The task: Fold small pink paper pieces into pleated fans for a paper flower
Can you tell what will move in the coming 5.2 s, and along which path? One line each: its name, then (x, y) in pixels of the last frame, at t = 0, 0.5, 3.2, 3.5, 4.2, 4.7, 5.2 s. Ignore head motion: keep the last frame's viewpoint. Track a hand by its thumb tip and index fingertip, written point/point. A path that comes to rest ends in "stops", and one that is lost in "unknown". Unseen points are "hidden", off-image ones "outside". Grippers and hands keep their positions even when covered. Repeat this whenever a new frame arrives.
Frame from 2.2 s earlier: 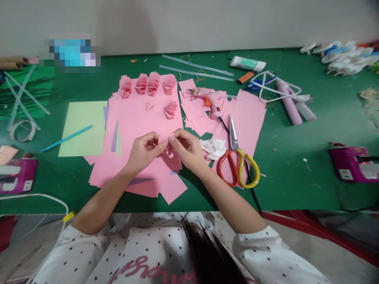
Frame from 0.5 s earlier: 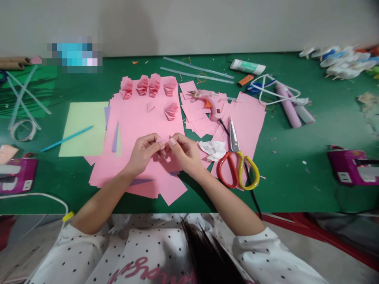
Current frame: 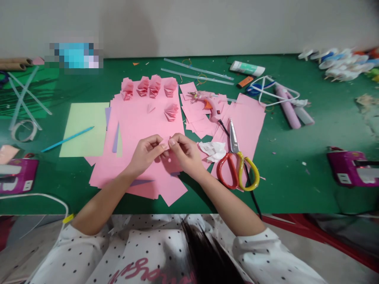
left hand: (170, 144)/(164, 151) (167, 141)/(160, 148) (164, 140)/(163, 132) (167, 141)/(164, 137) (166, 141)/(163, 139) (166, 140)/(163, 139) (168, 142)/(164, 142)

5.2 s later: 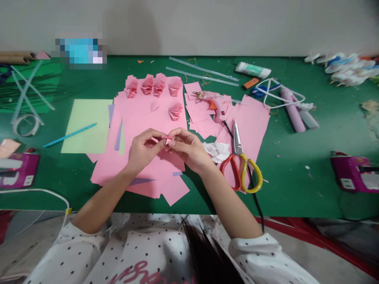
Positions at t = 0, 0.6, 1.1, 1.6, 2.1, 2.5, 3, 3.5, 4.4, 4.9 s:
right hand: (167, 142)/(169, 138) (168, 140)/(168, 139) (169, 137)/(170, 136) (171, 132)/(173, 139) stops

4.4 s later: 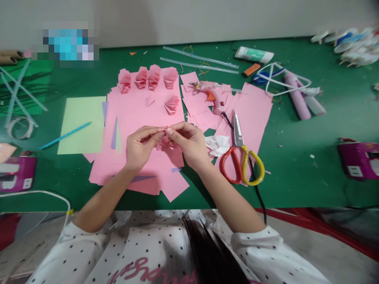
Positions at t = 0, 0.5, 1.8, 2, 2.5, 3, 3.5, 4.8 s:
left hand: (166, 132)/(165, 130) (168, 134)/(164, 136) (164, 131)/(159, 137) (166, 133)/(161, 139) (167, 135)/(164, 137) (169, 136)/(164, 142) (165, 131)/(163, 150) (162, 132)/(162, 145)

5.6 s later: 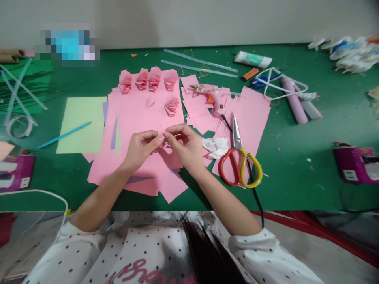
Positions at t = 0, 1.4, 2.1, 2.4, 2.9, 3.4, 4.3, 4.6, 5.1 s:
small folded pink paper piece: (163, 133) (161, 135) (163, 136) (158, 138) (155, 135) (155, 135) (155, 135) (155, 135) hidden
small folded pink paper piece: (150, 103) (150, 103) (150, 103) (150, 103) (150, 103) (150, 103) (144, 102) (144, 103) (164, 129)
left hand: (167, 135)/(163, 148) (158, 134)/(155, 143) (165, 134)/(157, 142) (160, 132)/(154, 140) (141, 118)/(147, 125) (139, 117)/(143, 120) (147, 105)/(144, 101) (149, 106)/(146, 101) (167, 130)/(163, 124)
right hand: (164, 133)/(166, 133) (162, 136)/(160, 143) (164, 133)/(166, 143) (161, 134)/(162, 139) (175, 132)/(173, 137) (183, 121)/(176, 126) (177, 126)/(169, 130) (176, 126)/(168, 130) (171, 130)/(169, 126)

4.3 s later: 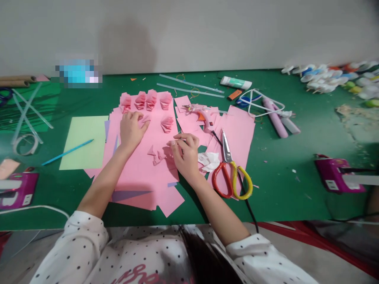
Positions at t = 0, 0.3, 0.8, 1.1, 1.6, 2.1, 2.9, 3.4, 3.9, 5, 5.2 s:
small folded pink paper piece: (144, 120) (144, 121) (162, 146) (160, 151) (159, 154) (161, 151) (159, 152) (160, 152) (160, 152) (161, 155) (161, 155)
left hand: (147, 122)/(144, 118) (149, 123)/(146, 118) (165, 147)/(161, 141) (166, 153)/(157, 143) (164, 155)/(160, 143) (165, 154)/(160, 156) (164, 154)/(158, 156) (163, 152)/(159, 158) (162, 151)/(161, 156) (166, 156)/(161, 159) (166, 155)/(161, 158)
right hand: (174, 142)/(167, 145) (173, 142)/(166, 146) (169, 147)/(167, 143) (165, 149)/(163, 151) (160, 154)/(160, 156) (166, 149)/(163, 154) (160, 155)/(161, 153) (161, 155)/(162, 152) (162, 154)/(163, 151) (161, 155)/(165, 155) (161, 155)/(167, 155)

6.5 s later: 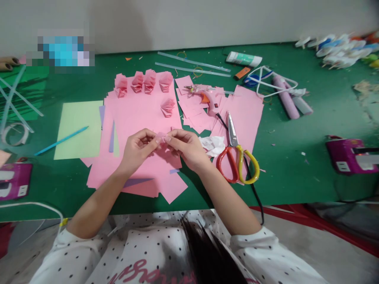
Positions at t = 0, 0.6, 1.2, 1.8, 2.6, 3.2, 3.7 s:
left hand: (163, 139)/(158, 142) (163, 139)/(161, 138) (163, 141)/(160, 141) (164, 140)/(157, 143) (167, 142)/(159, 147) (163, 143)/(153, 149) (166, 142)/(159, 146)
right hand: (161, 139)/(166, 142) (161, 139)/(163, 142) (161, 139)/(166, 142) (168, 130)/(171, 134) (165, 133)/(169, 140) (161, 136)/(165, 142) (160, 137)/(168, 143)

